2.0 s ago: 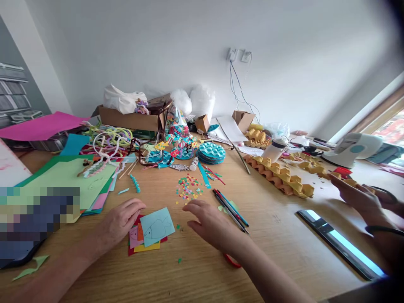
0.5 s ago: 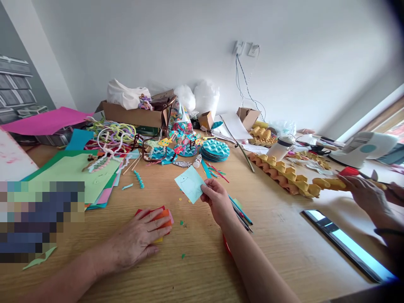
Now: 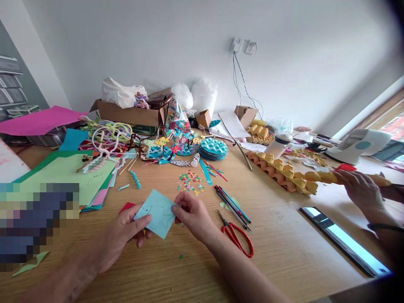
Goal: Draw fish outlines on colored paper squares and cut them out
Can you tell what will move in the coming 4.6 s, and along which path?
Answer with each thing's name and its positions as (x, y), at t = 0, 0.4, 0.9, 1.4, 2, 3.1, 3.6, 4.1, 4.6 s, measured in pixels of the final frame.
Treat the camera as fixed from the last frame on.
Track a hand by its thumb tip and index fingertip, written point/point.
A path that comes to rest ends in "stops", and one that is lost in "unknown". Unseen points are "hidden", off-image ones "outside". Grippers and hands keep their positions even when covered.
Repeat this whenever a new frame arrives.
light blue paper square with fish outline: (156, 213) (134, 194) (141, 201) (151, 206) (132, 191) (151, 197) (153, 198) (133, 187) (139, 187)
red-handled scissors: (235, 234) (235, 234) (235, 234) (235, 234) (230, 238) (213, 220) (187, 198) (173, 215) (166, 225)
left hand: (150, 215)/(154, 221) (135, 199)/(128, 199) (141, 203)/(137, 205) (146, 206)/(148, 211) (143, 201)/(136, 205) (159, 204)/(157, 203) (160, 205)/(162, 210) (148, 197)/(145, 201) (154, 195)/(154, 199)
right hand: (170, 207)/(177, 207) (178, 230)/(175, 199) (188, 194)/(190, 179) (164, 206)/(170, 212) (234, 239)/(231, 239) (200, 221)/(200, 217) (169, 201)/(179, 194) (164, 210)/(170, 219) (155, 222)/(166, 235)

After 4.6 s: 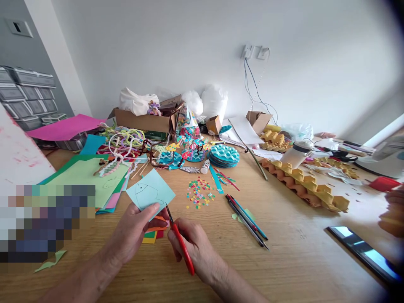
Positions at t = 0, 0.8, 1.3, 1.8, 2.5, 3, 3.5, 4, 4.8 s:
red-handled scissors: (179, 237) (171, 238) stops
left hand: (165, 203)/(165, 206) (162, 207)/(163, 210) (162, 207)/(162, 209) (163, 208)/(162, 210) (161, 207)/(162, 208) (161, 209)/(162, 209) (160, 208)/(162, 208) (159, 208)/(160, 210) (159, 210)/(159, 217)

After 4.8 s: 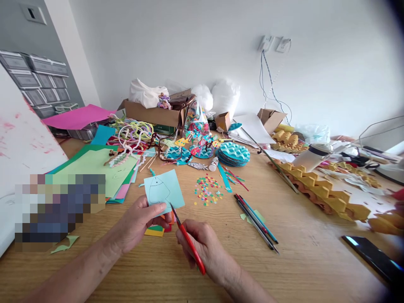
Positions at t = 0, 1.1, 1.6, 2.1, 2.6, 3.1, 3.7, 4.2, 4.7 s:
light blue paper square with fish outline: (164, 192) (165, 194) (166, 196) (166, 198) (167, 199) (167, 199) (168, 199) (164, 203) (165, 198)
left hand: (171, 205)/(171, 212) (172, 206)/(171, 211) (171, 208)/(171, 214) (170, 204)/(170, 208) (170, 203)/(169, 207) (169, 203)/(169, 207) (170, 204)/(170, 208) (167, 199)/(168, 197) (168, 198)/(168, 197)
right hand: (176, 230)/(184, 247) (175, 232)/(182, 250) (175, 234)/(184, 249) (175, 232)/(185, 250) (175, 233)/(185, 250) (174, 233)/(186, 251) (173, 233)/(184, 251) (173, 237)/(184, 252) (179, 224)/(176, 244)

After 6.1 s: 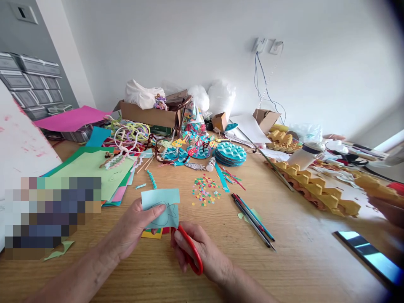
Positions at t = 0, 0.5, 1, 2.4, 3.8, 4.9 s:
left hand: (170, 204)/(165, 210) (168, 203)/(163, 208) (171, 204)/(165, 209) (171, 206)/(165, 209) (169, 208)/(166, 214) (170, 211)/(167, 219)

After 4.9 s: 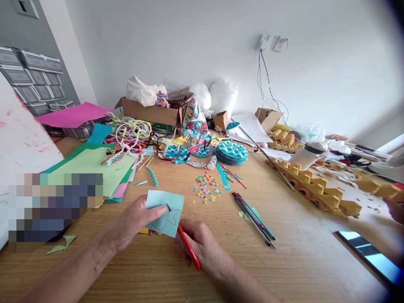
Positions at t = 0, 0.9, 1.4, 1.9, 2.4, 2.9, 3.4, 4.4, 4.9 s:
light blue paper square with fish outline: (164, 212) (162, 215) (162, 217) (161, 219) (170, 203) (166, 202) (164, 202) (163, 204) (163, 205)
red-handled scissors: (186, 240) (186, 240) (186, 242) (186, 243) (191, 233) (186, 233) stops
left hand: (171, 208)/(168, 216) (166, 208)/(172, 211) (168, 211)/(176, 214) (169, 214)/(177, 215) (163, 191)/(169, 191) (170, 201)/(171, 204) (170, 200)/(171, 202) (170, 202)/(169, 205) (170, 203)/(168, 206)
right hand: (170, 231)/(182, 246) (172, 233)/(185, 247) (173, 235)/(184, 248) (172, 237)/(185, 249) (177, 221)/(184, 239) (174, 223)/(179, 241) (172, 225)/(181, 244) (173, 228)/(183, 245) (172, 230)/(185, 246)

